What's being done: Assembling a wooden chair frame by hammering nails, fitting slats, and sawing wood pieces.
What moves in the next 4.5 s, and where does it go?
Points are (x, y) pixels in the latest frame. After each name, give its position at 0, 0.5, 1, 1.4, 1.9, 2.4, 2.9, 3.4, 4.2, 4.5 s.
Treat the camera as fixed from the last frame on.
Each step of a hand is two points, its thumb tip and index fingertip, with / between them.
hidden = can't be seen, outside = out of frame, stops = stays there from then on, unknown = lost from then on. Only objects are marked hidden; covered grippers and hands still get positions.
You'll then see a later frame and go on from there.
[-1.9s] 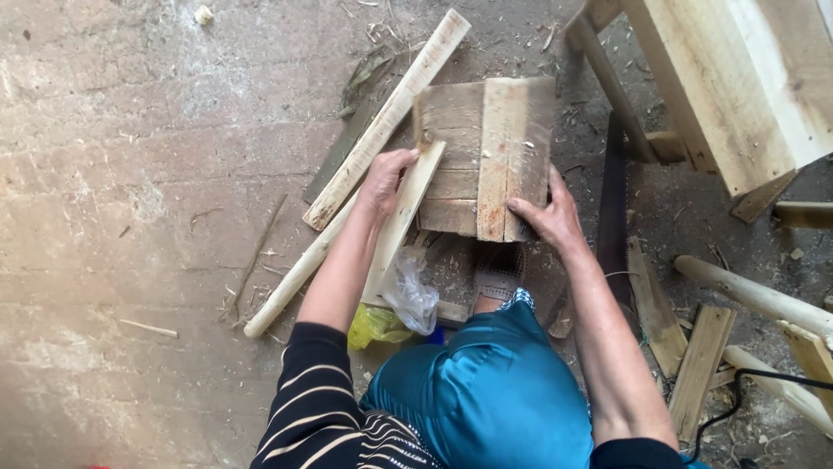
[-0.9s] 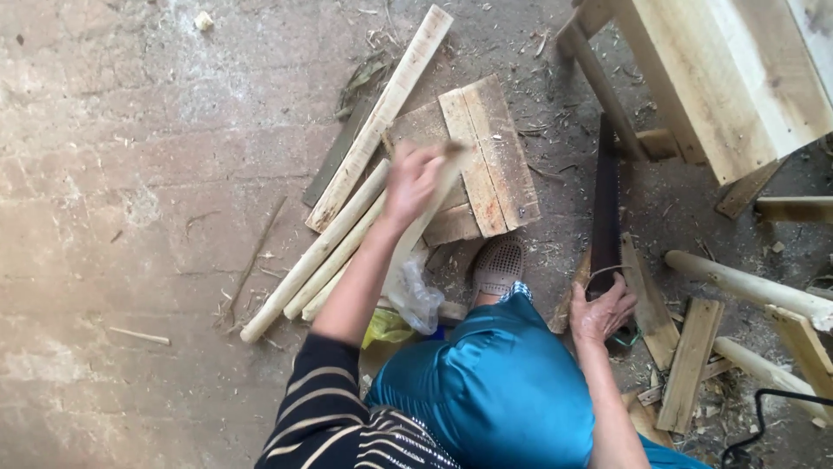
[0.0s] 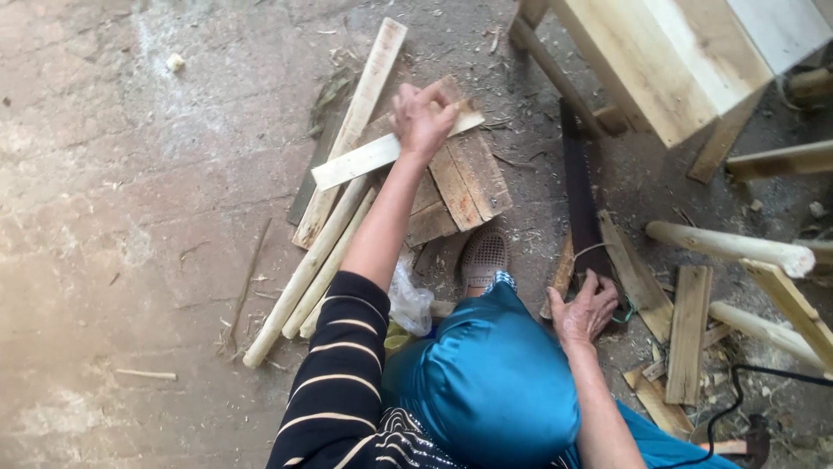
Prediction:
hand saw with dark blade: (583, 215) (584, 217) (589, 259) (534, 201) (486, 180) (492, 194) (499, 196) (490, 195) (481, 157) (483, 162)
left hand: (451, 110)/(444, 111) (456, 106)/(446, 108) (455, 106)/(447, 108) (456, 109)/(449, 107) (454, 109)/(450, 107) (452, 131)/(448, 104) (453, 101)/(450, 102) stops
right hand: (552, 292)/(591, 269) (574, 306)/(616, 272) (595, 318)/(610, 297) (549, 305)/(564, 280) (513, 257)/(526, 242) (522, 276)/(528, 242) (523, 270)/(532, 238) (515, 276)/(523, 241) (505, 247)/(509, 206) (510, 251)/(512, 211)

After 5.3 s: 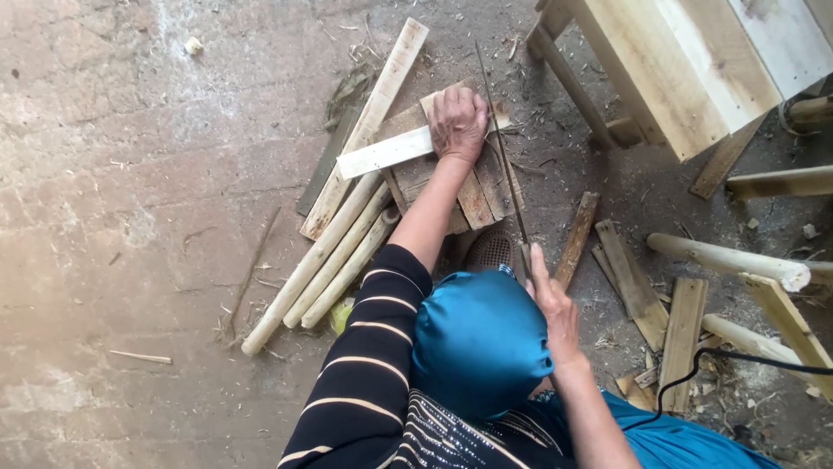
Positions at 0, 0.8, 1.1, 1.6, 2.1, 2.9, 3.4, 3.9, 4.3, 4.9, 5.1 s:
hand saw with dark blade: (513, 193) (497, 131) (516, 211) (518, 211) (514, 191) (509, 167) (522, 217) (520, 223) (500, 133) (501, 135) (522, 232)
right hand: (529, 280)/(535, 240) (511, 225)/(523, 181) (526, 302)/(542, 256) (525, 302)/(543, 259) (522, 288)/(537, 243) (526, 257)/(535, 212) (534, 307)/(547, 262) (533, 306)/(545, 265) (517, 223)/(525, 178) (515, 224)/(524, 179) (538, 317)/(547, 274)

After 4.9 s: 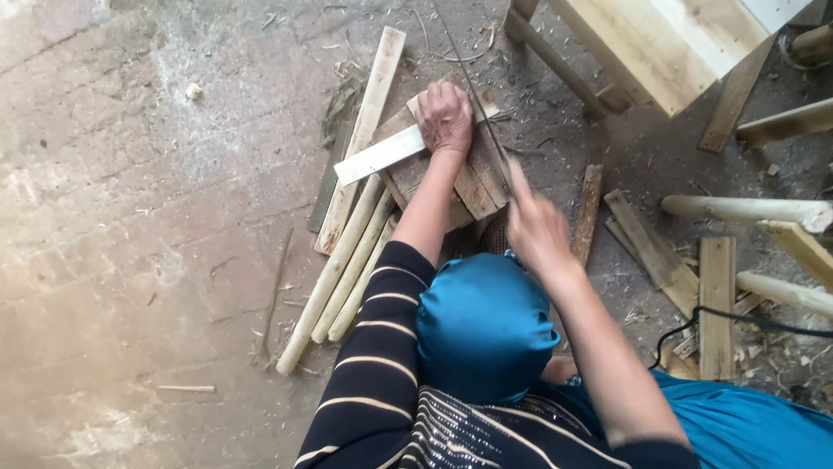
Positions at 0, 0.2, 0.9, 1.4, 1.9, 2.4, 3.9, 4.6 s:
hand saw with dark blade: (485, 120) (521, 212) (522, 204) (513, 184) (483, 111) (476, 99) (519, 197) (528, 210)
right hand: (514, 206)/(515, 159) (549, 295)/(551, 250) (551, 299)/(554, 255) (538, 280)/(545, 236) (513, 198)/(514, 153) (505, 184)/(504, 137) (552, 283)/(560, 236) (563, 307)/(575, 264)

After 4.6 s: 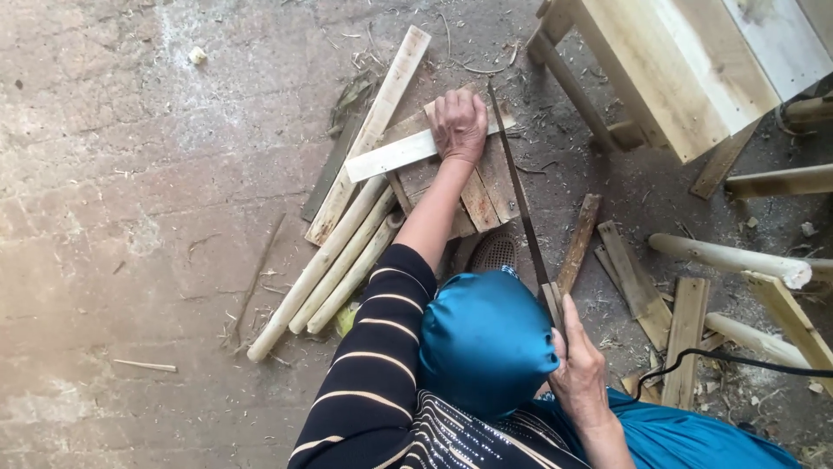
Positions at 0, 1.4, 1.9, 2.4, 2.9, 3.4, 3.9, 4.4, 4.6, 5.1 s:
hand saw with dark blade: (530, 232) (519, 198) (527, 229) (530, 234) (514, 142) (522, 199) (524, 215) (516, 170) (527, 208) (525, 204)
right hand: (552, 331)/(568, 291) (533, 301)/(554, 270) (543, 330)/(561, 300) (543, 337)/(563, 307) (533, 237)/(550, 206) (541, 306)/(558, 273) (534, 326)/(561, 289) (531, 269)/(550, 238) (548, 315)/(567, 283) (547, 318)/(561, 276)

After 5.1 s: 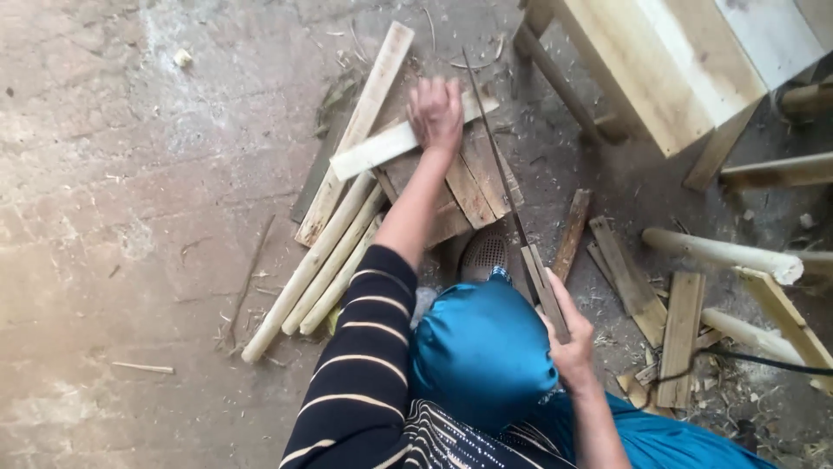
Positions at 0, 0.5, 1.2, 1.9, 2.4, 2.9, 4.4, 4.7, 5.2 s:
hand saw with dark blade: (509, 198) (488, 179) (503, 194) (513, 208) (518, 203) (510, 181) (514, 185) (518, 198) (515, 204)
left hand: (454, 83)/(445, 88) (430, 78)/(426, 84) (440, 77)/(437, 87) (455, 98)/(446, 69) (468, 87)/(455, 92) (461, 85)/(457, 92) (459, 85)/(454, 88) (457, 87)/(455, 90) (466, 98)/(461, 102)
right hand: (533, 313)/(547, 271) (519, 268)/(529, 236) (535, 281)/(544, 246) (529, 305)/(525, 283) (535, 307)/(545, 274) (529, 271)/(539, 240) (534, 271)/(544, 238) (540, 282)/(552, 250) (533, 287)/(545, 254)

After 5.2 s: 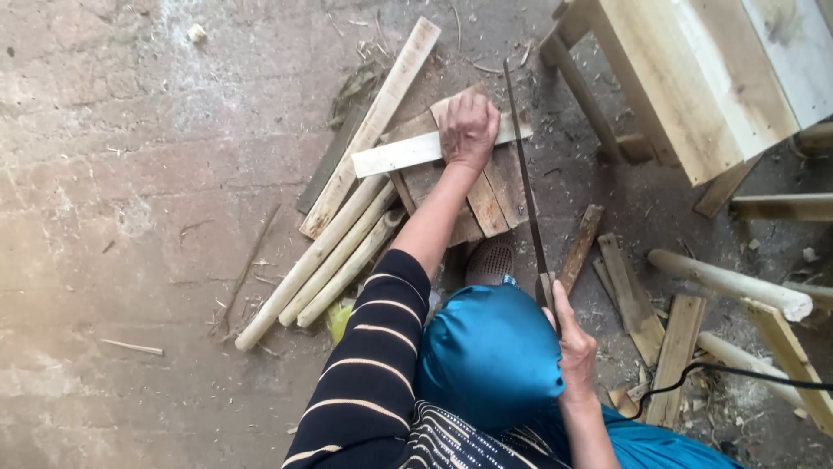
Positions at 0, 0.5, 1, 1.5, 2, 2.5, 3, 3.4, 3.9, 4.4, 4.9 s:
hand saw with dark blade: (532, 219) (529, 212) (527, 177) (524, 141) (523, 127) (545, 218) (538, 234) (555, 237) (535, 226) (526, 182) (524, 142)
right hand: (543, 304)/(559, 273) (531, 300)/(548, 261) (532, 267)/(545, 232) (528, 219)/(541, 181) (529, 204)/(541, 167) (556, 302)/(573, 267) (550, 323)/(568, 284) (567, 334)/(586, 297) (539, 319)/(560, 280) (532, 273)/(547, 234) (530, 225)/(544, 186)

